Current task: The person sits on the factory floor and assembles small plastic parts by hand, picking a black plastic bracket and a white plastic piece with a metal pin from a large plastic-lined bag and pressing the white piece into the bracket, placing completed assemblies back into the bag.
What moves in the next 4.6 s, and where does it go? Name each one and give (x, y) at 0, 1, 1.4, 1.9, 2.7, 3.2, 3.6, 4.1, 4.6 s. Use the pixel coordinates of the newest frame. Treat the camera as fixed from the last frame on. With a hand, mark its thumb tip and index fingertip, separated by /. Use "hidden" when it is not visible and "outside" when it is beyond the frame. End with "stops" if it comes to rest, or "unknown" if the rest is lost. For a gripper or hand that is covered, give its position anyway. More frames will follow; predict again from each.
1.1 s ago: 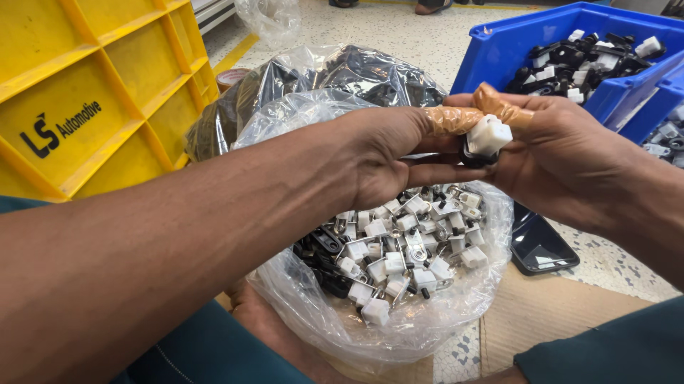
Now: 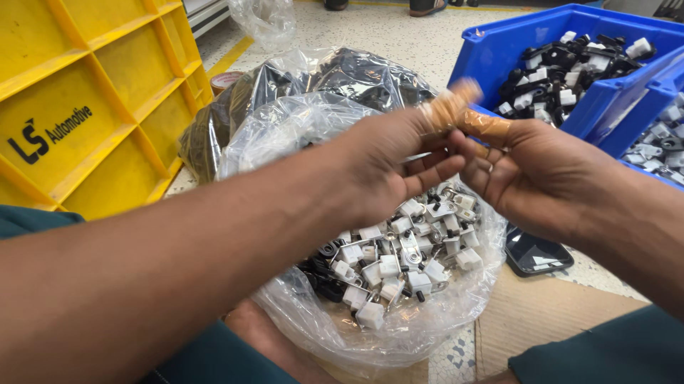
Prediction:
black and white bracket assembly: hidden (453, 129) (458, 130) (457, 133) (438, 115) hidden hidden hidden hidden
white plastic piece with metal pin: hidden hidden hidden hidden hidden hidden hidden (400, 298) (494, 126)
left hand: (460, 102)/(453, 126) (453, 131)/(464, 141) (461, 135)/(471, 140) (449, 129)/(438, 107) (451, 123)/(448, 119) (393, 97)/(382, 97) (328, 225)/(344, 222) (316, 272)/(324, 261) (359, 211)/(365, 202)
right hand: (474, 121)/(455, 130) (470, 110)/(452, 109) (469, 112)/(447, 112) (471, 106)/(451, 118) (476, 114)/(455, 119) (551, 57)/(521, 66) (394, 264)/(392, 238) (398, 303)/(391, 265) (504, 134)/(487, 132)

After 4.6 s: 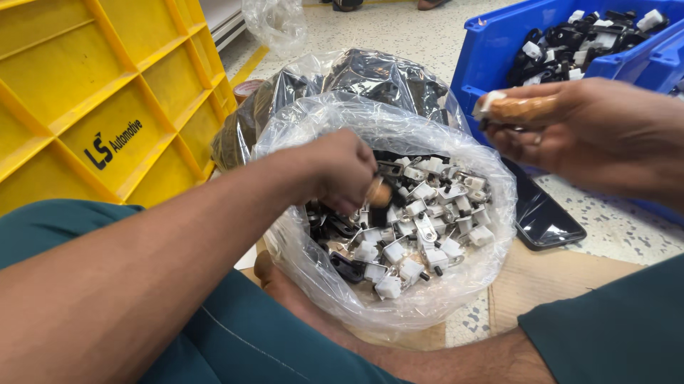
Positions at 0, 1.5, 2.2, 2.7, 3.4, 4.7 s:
white plastic piece with metal pin: (492, 105) (457, 126) (473, 113) (471, 107) (460, 99) (497, 119)
black plastic bracket: (389, 193) (436, 139) (450, 90) (457, 123) (459, 123) (486, 138)
black plastic bracket: (378, 214) (440, 280) stops
left hand: (372, 193)/(377, 185) (425, 126)/(433, 142) (447, 115)/(448, 104) (447, 105)/(461, 126) (445, 100)/(462, 99) (479, 103)/(487, 115)
right hand: (501, 111)/(487, 111) (467, 142)/(467, 117) (489, 115)/(468, 112) (482, 115)/(473, 101) (488, 117)/(467, 117) (498, 82)/(473, 90)

